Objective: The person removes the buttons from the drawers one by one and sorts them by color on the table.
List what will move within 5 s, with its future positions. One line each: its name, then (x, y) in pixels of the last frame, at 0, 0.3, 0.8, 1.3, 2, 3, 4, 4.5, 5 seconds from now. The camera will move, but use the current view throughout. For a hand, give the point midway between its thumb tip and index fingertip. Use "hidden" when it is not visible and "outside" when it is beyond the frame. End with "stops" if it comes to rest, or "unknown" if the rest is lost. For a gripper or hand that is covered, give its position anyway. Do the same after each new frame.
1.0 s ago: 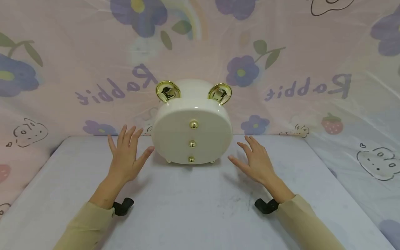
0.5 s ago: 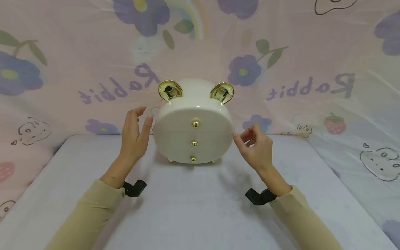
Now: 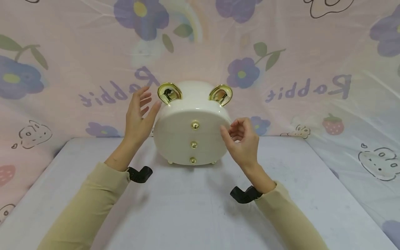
cream top drawer with gold knob: (194, 124) (194, 124) (194, 124) (194, 124) (194, 124) (195, 140) (196, 148) stops
left hand: (155, 94) (158, 88) (170, 87) (173, 91) stops
right hand: (229, 128) (220, 126) (205, 127) (197, 131) (194, 129) (197, 152) (224, 148) (233, 128) (220, 127)

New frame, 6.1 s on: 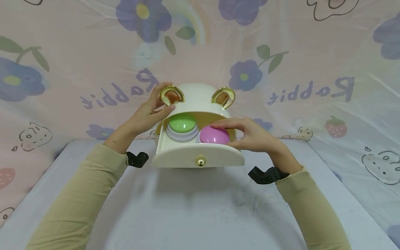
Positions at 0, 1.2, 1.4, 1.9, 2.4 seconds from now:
pink button with white base: (214, 135) (240, 130) (248, 130) (258, 131) (252, 135)
right hand: (219, 138) (248, 126) (255, 126) (265, 128) (257, 133)

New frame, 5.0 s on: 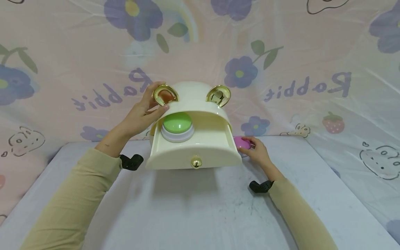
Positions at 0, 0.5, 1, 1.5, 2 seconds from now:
right hand: (243, 144) (247, 133) (251, 114) (234, 110) (205, 119)

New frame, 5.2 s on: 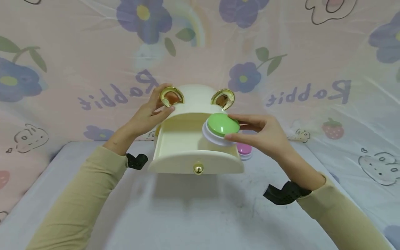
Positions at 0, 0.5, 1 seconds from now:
green button with white base: (221, 129) (237, 135) (255, 139)
right hand: (230, 127) (247, 133) (266, 138)

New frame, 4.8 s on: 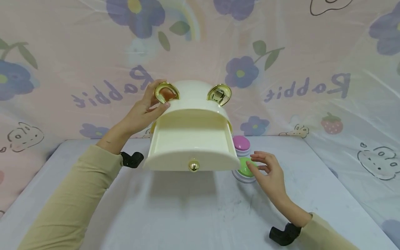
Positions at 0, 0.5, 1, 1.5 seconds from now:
right hand: (252, 160) (259, 154) (241, 164) (214, 172)

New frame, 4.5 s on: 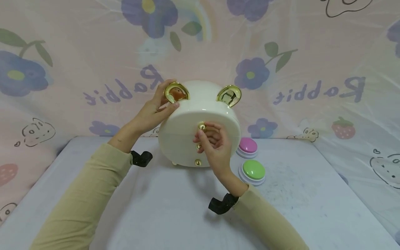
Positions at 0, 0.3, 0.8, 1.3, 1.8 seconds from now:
right hand: (203, 129) (205, 133) (203, 145) (200, 149) (201, 150)

